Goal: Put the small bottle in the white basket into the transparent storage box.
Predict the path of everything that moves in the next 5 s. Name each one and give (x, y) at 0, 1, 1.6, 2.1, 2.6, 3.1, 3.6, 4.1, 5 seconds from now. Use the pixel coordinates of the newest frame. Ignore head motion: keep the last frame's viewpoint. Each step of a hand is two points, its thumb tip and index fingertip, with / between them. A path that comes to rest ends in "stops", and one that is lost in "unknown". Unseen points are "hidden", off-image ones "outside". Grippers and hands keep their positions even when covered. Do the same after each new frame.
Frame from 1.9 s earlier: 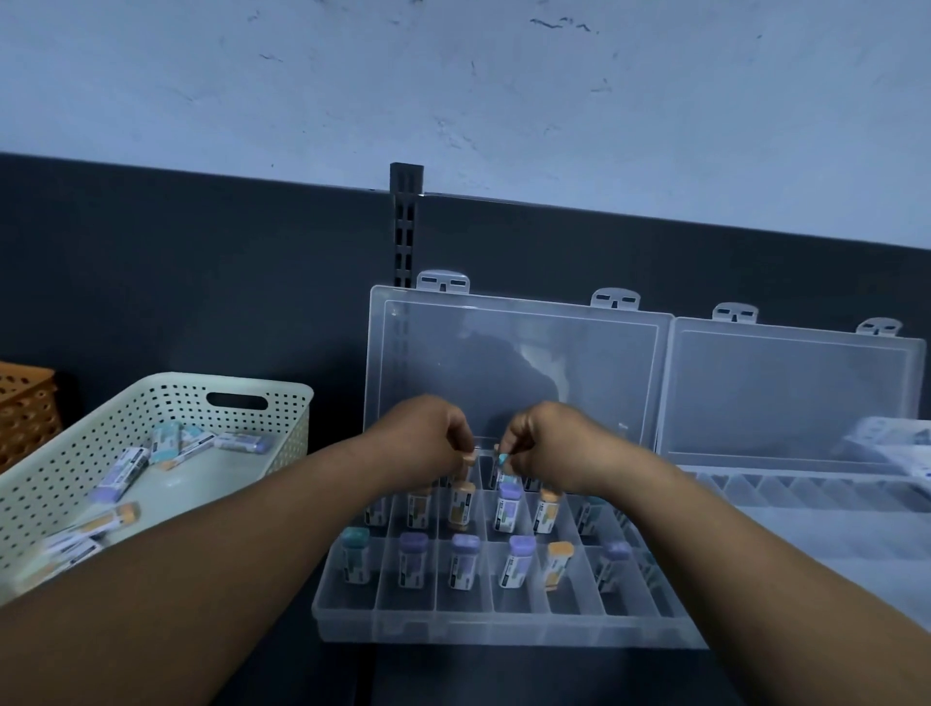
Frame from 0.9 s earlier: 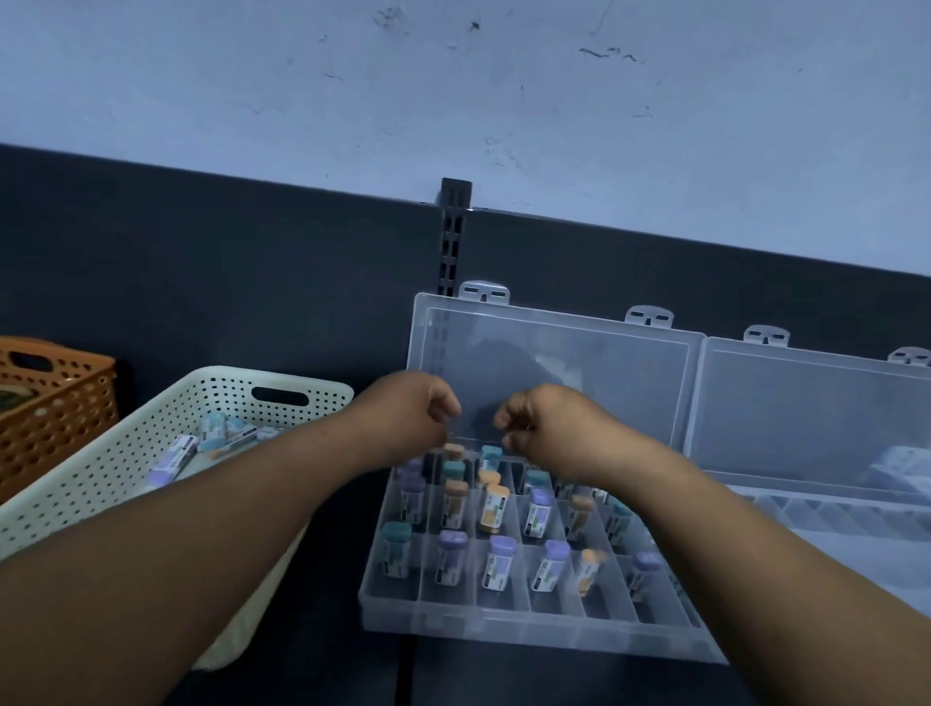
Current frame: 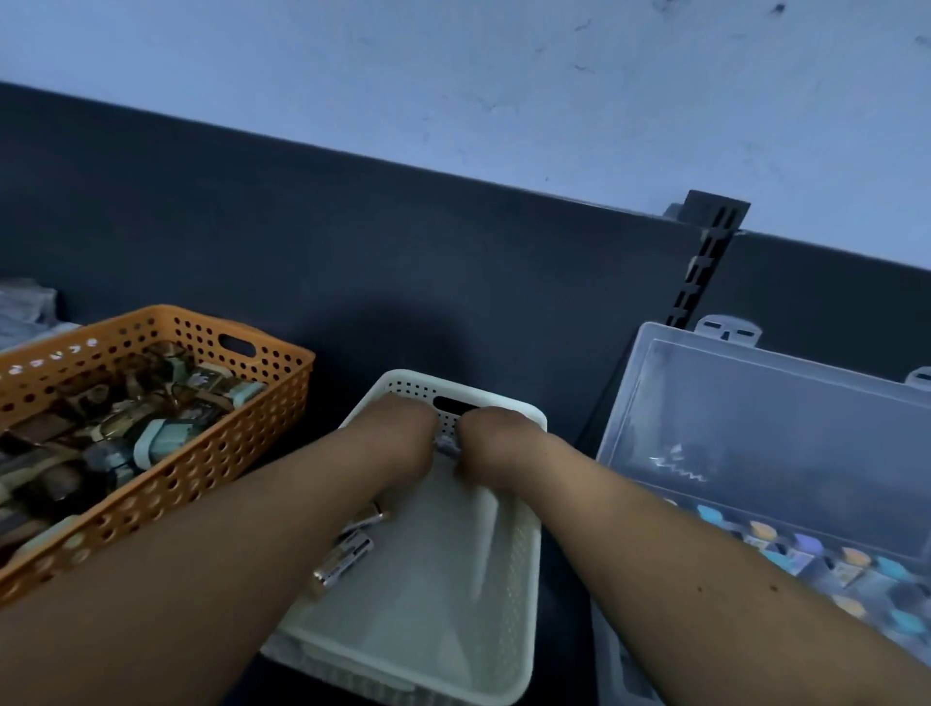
small orange-capped bottle: hidden (586, 420) (850, 520) (826, 566) (802, 575) (792, 569) (784, 564) stops
small purple-capped bottle: hidden (678, 446) (902, 540) (856, 580) (832, 584) (838, 583) stops
small teal-capped bottle: (391, 439) (391, 439) (391, 439) (391, 439) (391, 439) (391, 439) (391, 439) (399, 446) (415, 461)
left hand: (423, 444)/(429, 432) (592, 425)/(595, 429) (830, 495)/(862, 495) (854, 546)/(850, 536) (819, 563)/(831, 560) (816, 568)/(826, 552) (808, 535)/(812, 500) (509, 455)/(511, 406) (365, 549)/(382, 527)
right hand: (461, 460)/(474, 463) (705, 449)/(697, 450) outside (896, 572)/(873, 561) (868, 585)/(844, 571) (894, 584)/(858, 568) (884, 545)/(849, 529) (616, 490)/(591, 397) (423, 462)/(427, 460)

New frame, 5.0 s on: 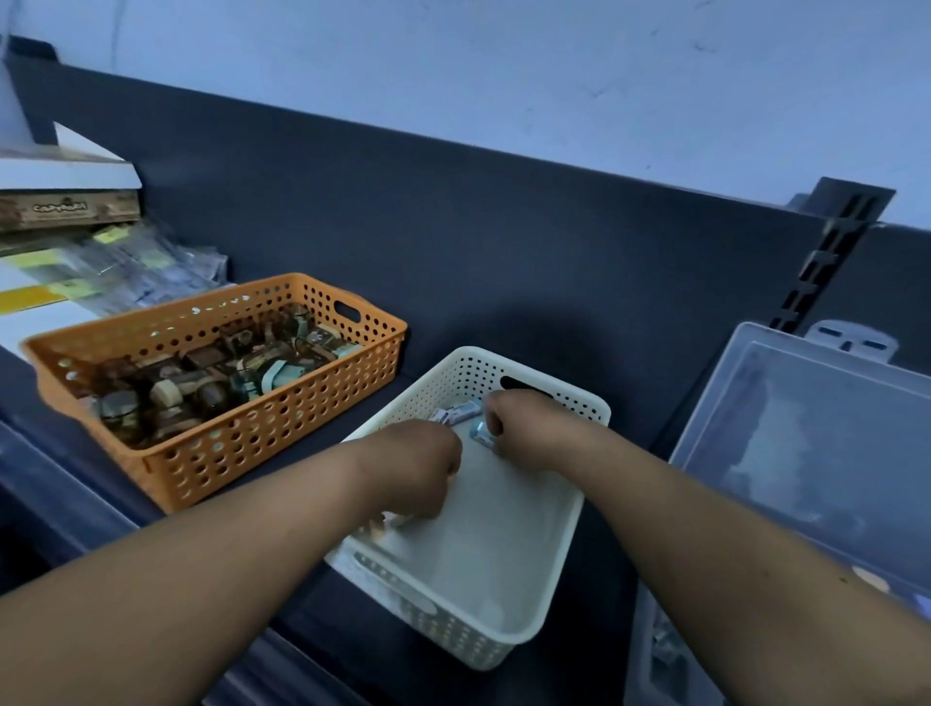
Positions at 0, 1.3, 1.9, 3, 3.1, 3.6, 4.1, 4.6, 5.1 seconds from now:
small teal-capped bottle: (484, 434) outside outside outside outside outside hidden hidden hidden
left hand: (426, 497)/(445, 483) outside outside outside outside outside (868, 528)/(874, 463) (458, 422)/(479, 363) (431, 531)/(450, 496)
right hand: (490, 433)/(494, 433) outside outside outside outside outside outside (530, 455)/(520, 378) (471, 431)/(462, 392)

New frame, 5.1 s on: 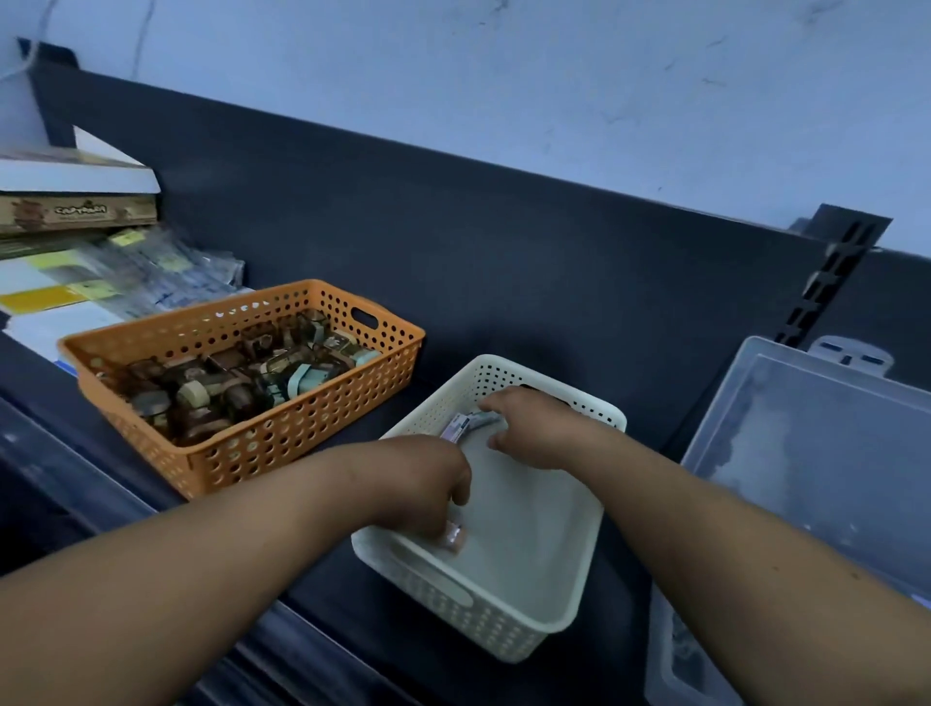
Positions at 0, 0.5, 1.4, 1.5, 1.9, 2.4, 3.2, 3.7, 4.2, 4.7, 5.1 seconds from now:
small orange-capped bottle: (451, 534) (479, 478) (739, 489) (756, 505) (740, 564) (712, 584) (691, 580) stops
small teal-capped bottle: (483, 419) (493, 438) (800, 492) (809, 529) (788, 597) (762, 619) stops
white perforated basket: (492, 509) (492, 509) (492, 509) (492, 509) (492, 509) (492, 509) (492, 509) (492, 509) (492, 509) (485, 497) (507, 486)
left hand: (454, 530)/(469, 497) (477, 492)/(477, 483) (742, 462)/(747, 461) (763, 477)/(768, 478) (760, 537)/(761, 537) (728, 575)/(736, 576) (713, 582)/(726, 571) (594, 435)/(609, 407) (423, 436)/(436, 410) (414, 422)/(436, 405) (430, 404)/(456, 390)
right hand: (487, 435)/(477, 398) (500, 440)/(500, 432) (842, 494)/(823, 488) (857, 524)/(849, 514) (810, 581)/(794, 562) (793, 614)/(748, 593) (800, 611)/(747, 587) (660, 475)/(637, 430) (451, 444)/(461, 403) (442, 454)/(457, 414) (455, 460)/(455, 409)

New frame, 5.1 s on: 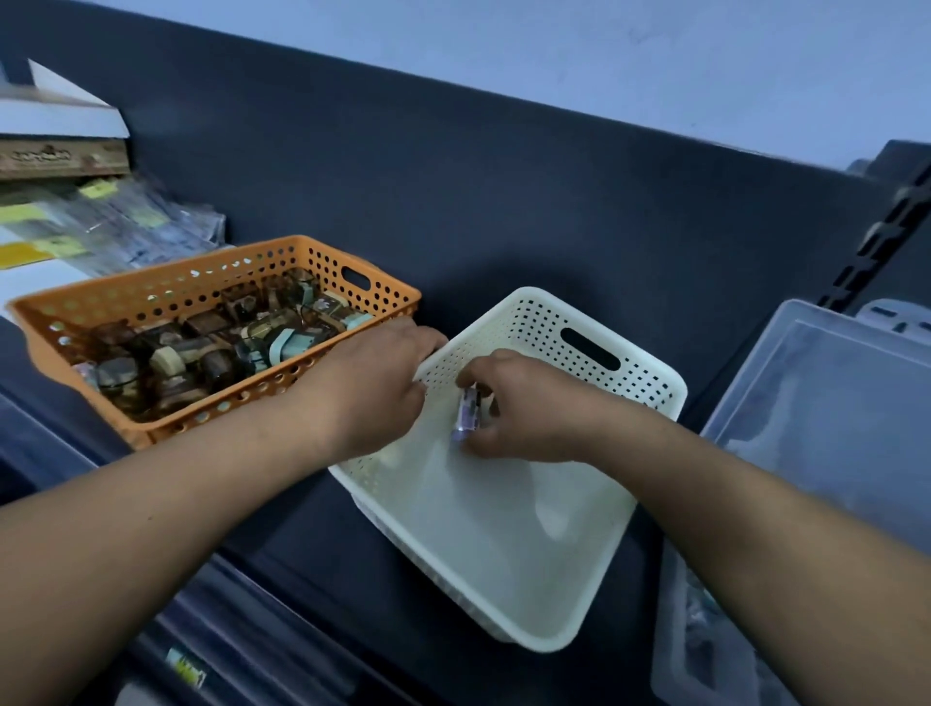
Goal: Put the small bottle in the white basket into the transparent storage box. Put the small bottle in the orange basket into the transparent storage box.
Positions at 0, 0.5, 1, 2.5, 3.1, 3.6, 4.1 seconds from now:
small purple-capped bottle: (467, 412) (558, 390) (814, 427) (878, 667) hidden hidden hidden
white perforated basket: (509, 469) (486, 488) (533, 522) (533, 522) (533, 522) (467, 474) (510, 394)
left hand: (425, 374)/(455, 358) (447, 401)/(463, 347) (781, 434)/(789, 396) (840, 550)/(841, 548) (635, 450)/(632, 417) (385, 400)/(378, 417) (407, 383)/(386, 370)
right hand: (453, 435)/(453, 378) (537, 406)/(544, 364) (837, 409)/(787, 437) (880, 651)/(875, 663) (750, 552)/(729, 530) (604, 507)/(589, 510) (625, 463)/(641, 453)

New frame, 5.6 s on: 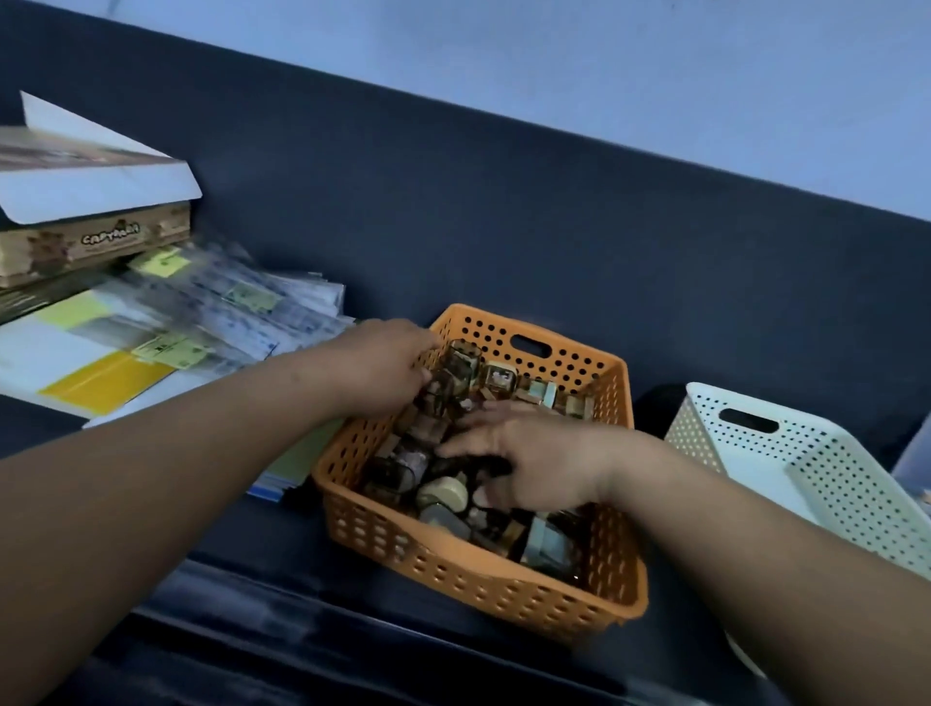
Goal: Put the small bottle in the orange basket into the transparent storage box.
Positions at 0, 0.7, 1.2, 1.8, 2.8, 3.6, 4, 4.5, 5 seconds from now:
orange perforated basket: (487, 469) (515, 486) (545, 494) (543, 495) (521, 486) (465, 373) stops
small teal-capped bottle: hidden hidden hidden hidden (429, 442) outside outside outside outside
left hand: (431, 369)/(446, 338) (414, 348)/(444, 337) (428, 348)/(454, 336) (424, 351)/(462, 325) (432, 347)/(460, 325) (824, 438)/(822, 402) outside outside outside
right hand: (475, 488)/(431, 443) (462, 438)/(431, 429) (396, 499)/(380, 475) (398, 520)/(383, 495) (451, 444)/(435, 436) outside outside outside outside

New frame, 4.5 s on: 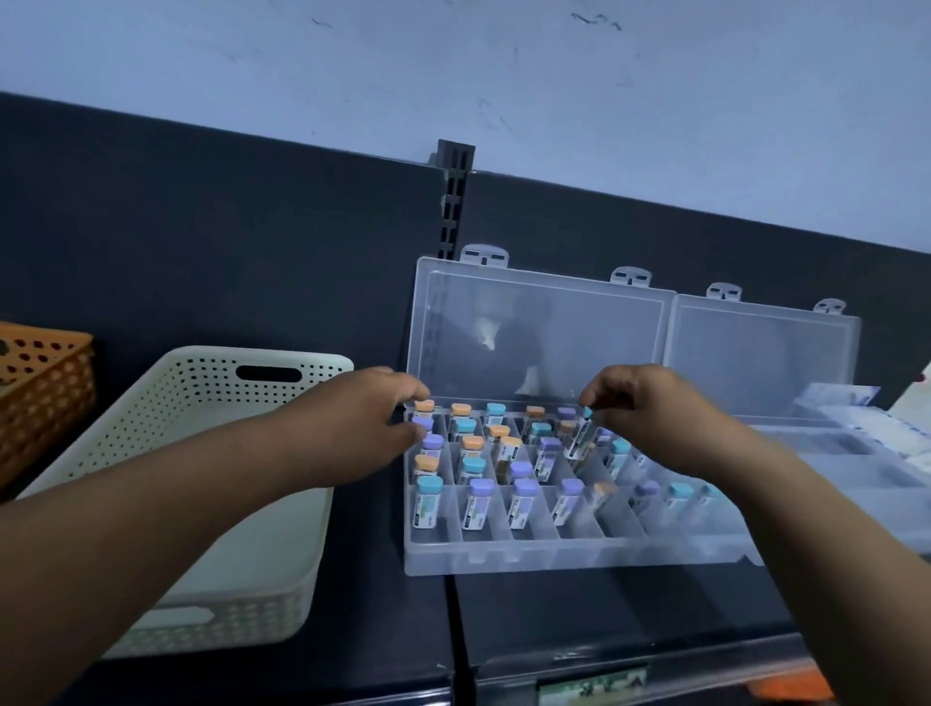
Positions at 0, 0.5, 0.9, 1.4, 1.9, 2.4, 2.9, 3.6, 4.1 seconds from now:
small teal-capped bottle: (582, 434) (563, 453) (553, 466) (557, 473) hidden hidden hidden hidden hidden
left hand: (428, 423)/(437, 398) (431, 426)/(440, 404) (427, 429)/(437, 404) (424, 432)/(434, 406) (321, 404)/(332, 363) (19, 387)/(38, 333) outside outside outside
right hand: (595, 414)/(582, 413) (576, 432)/(563, 433) (565, 460)/(553, 460) (573, 455)/(547, 454) (415, 421)/(404, 390) (123, 472)/(136, 391) outside outside outside

